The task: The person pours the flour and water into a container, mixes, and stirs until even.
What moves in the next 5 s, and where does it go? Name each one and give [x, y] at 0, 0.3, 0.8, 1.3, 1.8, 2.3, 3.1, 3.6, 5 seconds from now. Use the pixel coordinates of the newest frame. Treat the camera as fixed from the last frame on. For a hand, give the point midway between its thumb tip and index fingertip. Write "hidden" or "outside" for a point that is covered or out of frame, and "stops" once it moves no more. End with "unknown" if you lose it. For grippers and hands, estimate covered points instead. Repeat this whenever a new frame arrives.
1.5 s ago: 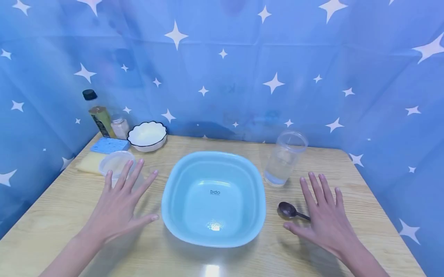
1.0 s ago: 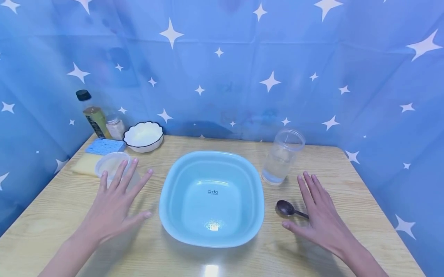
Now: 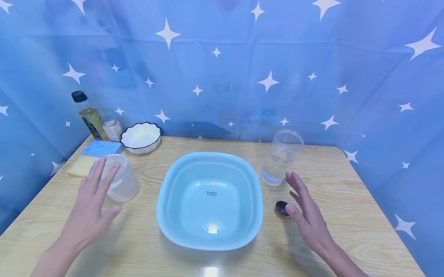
short translucent flour jar: [119, 178] [119, 178] [119, 178] [119, 178] [119, 178] [119, 178] [169, 162] [185, 175] [195, 179]
left hand: [126, 184] [96, 177] [84, 172] [101, 174] [114, 177] [120, 174] [167, 166] [184, 177] [195, 183]
right hand: [296, 187] [287, 184] [271, 185] [267, 188] [268, 193] [266, 191] stops

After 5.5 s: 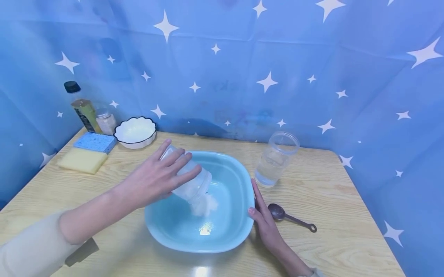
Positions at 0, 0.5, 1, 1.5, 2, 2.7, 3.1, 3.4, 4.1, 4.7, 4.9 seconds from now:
short translucent flour jar: [189, 178] [192, 176] [193, 174] [189, 177] [187, 174] [154, 159] [127, 158] [109, 161] [105, 168] [108, 171] [107, 171]
left hand: [190, 181] [195, 175] [195, 176] [195, 175] [191, 178] [156, 159] [130, 154] [113, 157] [105, 165] [109, 169] [106, 170]

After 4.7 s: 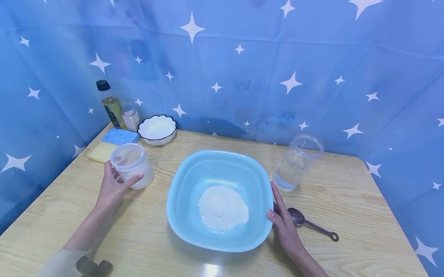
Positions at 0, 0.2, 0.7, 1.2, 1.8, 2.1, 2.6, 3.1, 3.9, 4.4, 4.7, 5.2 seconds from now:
tall clear plastic jar: [297, 162] [297, 162] [297, 162] [297, 162] [297, 162] [297, 162] [297, 162] [297, 162] [296, 161] [285, 164] [284, 168] [287, 171]
left hand: [133, 164] [130, 165] [151, 177] [179, 196] [181, 202] stops
right hand: [277, 196] [277, 196] [277, 196] [277, 197] [276, 196] [276, 196] [308, 196] [311, 159] [298, 153] [284, 161] [280, 163] [278, 165]

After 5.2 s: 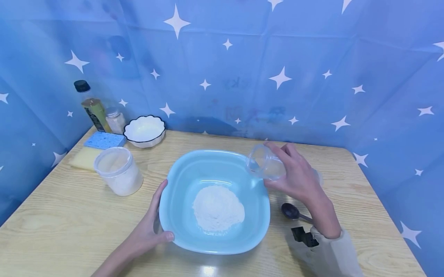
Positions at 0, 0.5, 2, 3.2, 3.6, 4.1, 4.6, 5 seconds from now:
tall clear plastic jar: [281, 168] [282, 168] [283, 168] [285, 167] [287, 166] stops

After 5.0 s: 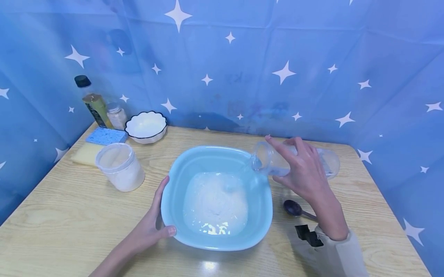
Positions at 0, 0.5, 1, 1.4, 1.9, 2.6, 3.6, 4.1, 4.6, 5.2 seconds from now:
tall clear plastic jar: [293, 160] [293, 160] [287, 161] [285, 156] [285, 161] [286, 161] [278, 166] [293, 154] [309, 152] [304, 154]
right hand: [275, 157] [275, 157] [275, 157] [284, 151] [275, 158] [268, 163] [262, 170] [291, 150] [313, 141] [311, 143]

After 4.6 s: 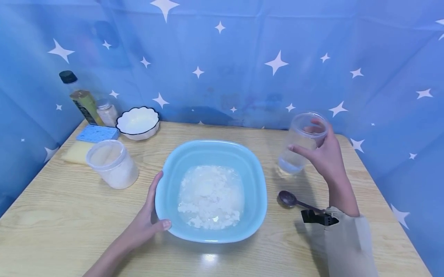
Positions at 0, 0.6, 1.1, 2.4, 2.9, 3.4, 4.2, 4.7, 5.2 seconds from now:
dark brown spoon: [302, 205] [302, 205] [302, 205] [302, 205] [297, 208] [301, 175] [219, 179] [228, 178] [222, 182]
right hand: [306, 132] [304, 135] [308, 139] [322, 214] [321, 222] [337, 197] [254, 181] [253, 175] [245, 177]

